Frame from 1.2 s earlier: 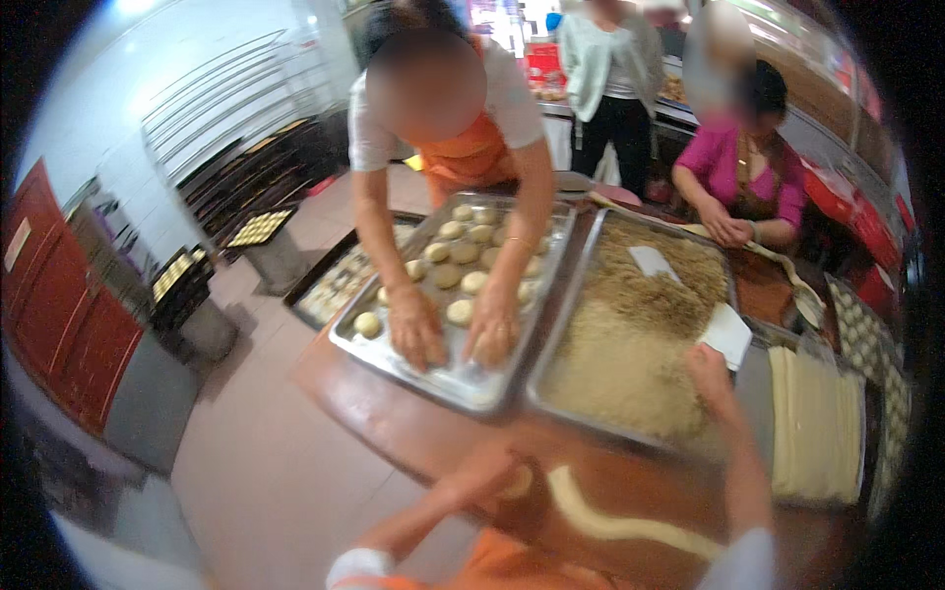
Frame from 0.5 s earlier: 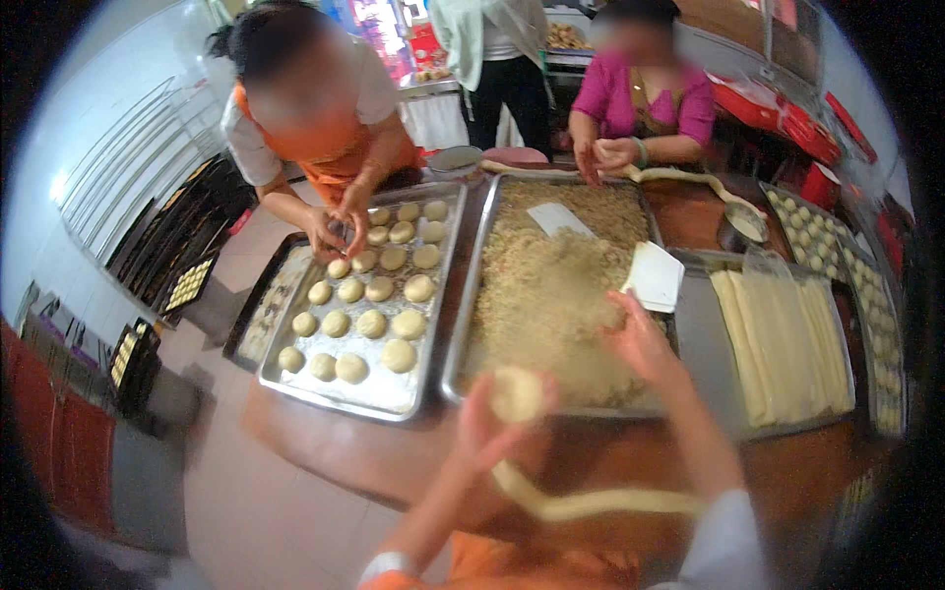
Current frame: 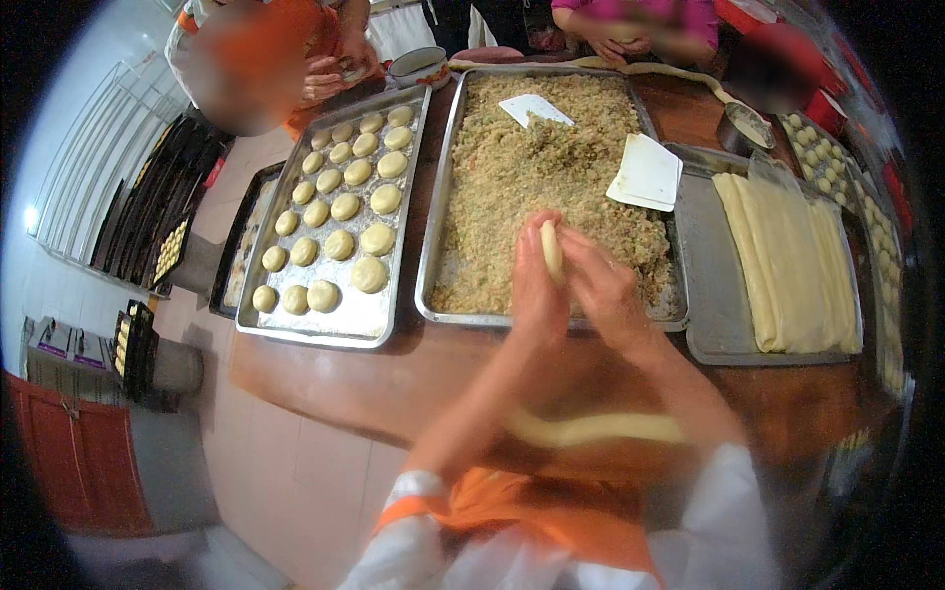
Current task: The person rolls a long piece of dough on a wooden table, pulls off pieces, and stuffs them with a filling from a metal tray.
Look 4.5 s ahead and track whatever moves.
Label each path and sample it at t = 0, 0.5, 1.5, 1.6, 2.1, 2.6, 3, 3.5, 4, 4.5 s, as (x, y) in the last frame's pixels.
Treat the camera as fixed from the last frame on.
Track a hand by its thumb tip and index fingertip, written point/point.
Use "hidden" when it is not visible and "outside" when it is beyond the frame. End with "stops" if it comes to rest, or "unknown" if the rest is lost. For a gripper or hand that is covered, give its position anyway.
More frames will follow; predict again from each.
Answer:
small round piece of dough: (551, 251) (554, 246) (525, 253) (525, 254) (528, 283) (543, 326) (576, 384) (556, 355) (554, 373) (554, 393)
left hand: (521, 229)/(541, 213) (524, 226)/(536, 206) (497, 242)/(511, 224) (490, 244)/(498, 220) (499, 257)/(520, 252) (505, 279)/(547, 279) (574, 353)/(582, 332) (541, 356)/(555, 331) (548, 381)/(563, 362) (543, 390)/(561, 379)
right hand: (575, 268)/(565, 232) (574, 264)/(568, 234) (543, 265)/(536, 242) (540, 266)/(532, 245) (514, 281)/(522, 225) (539, 354)/(535, 275) (547, 389)/(529, 322) (522, 372)/(526, 337) (515, 404)/(519, 366) (532, 406)/(532, 369)

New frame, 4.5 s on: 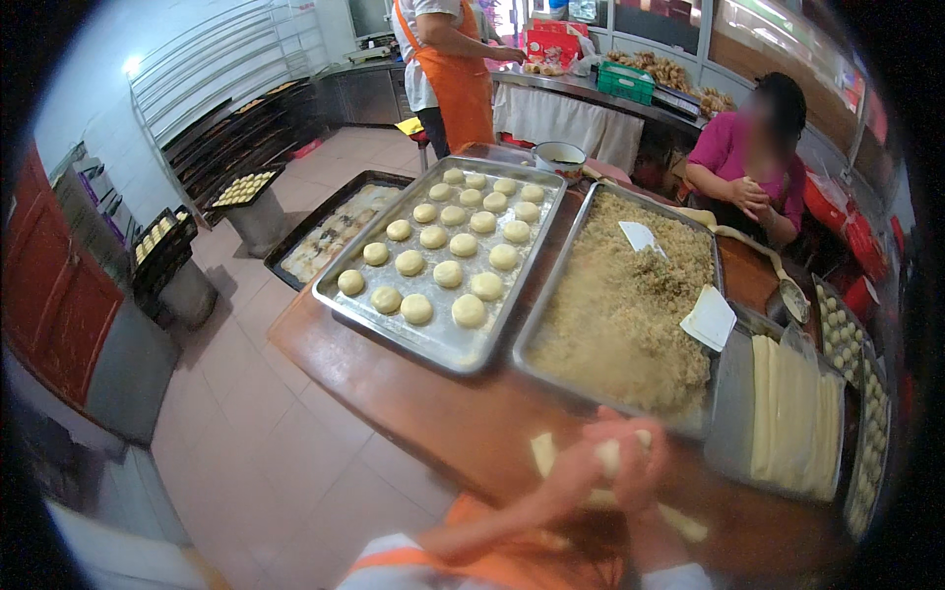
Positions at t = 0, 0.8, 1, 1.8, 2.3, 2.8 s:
small round piece of dough: (617, 453) (623, 461) (620, 460) (629, 465) stops
left hand: (600, 453)/(611, 451) (612, 463)/(622, 443) (611, 468)/(616, 451) (608, 480)/(618, 460) (624, 492)/(632, 449) (628, 493)/(630, 446)
right hand: (620, 446)/(617, 424) (607, 461)/(593, 440) (626, 449)/(600, 426) (644, 464)/(610, 448) (655, 478)/(607, 432) (660, 454)/(604, 435)

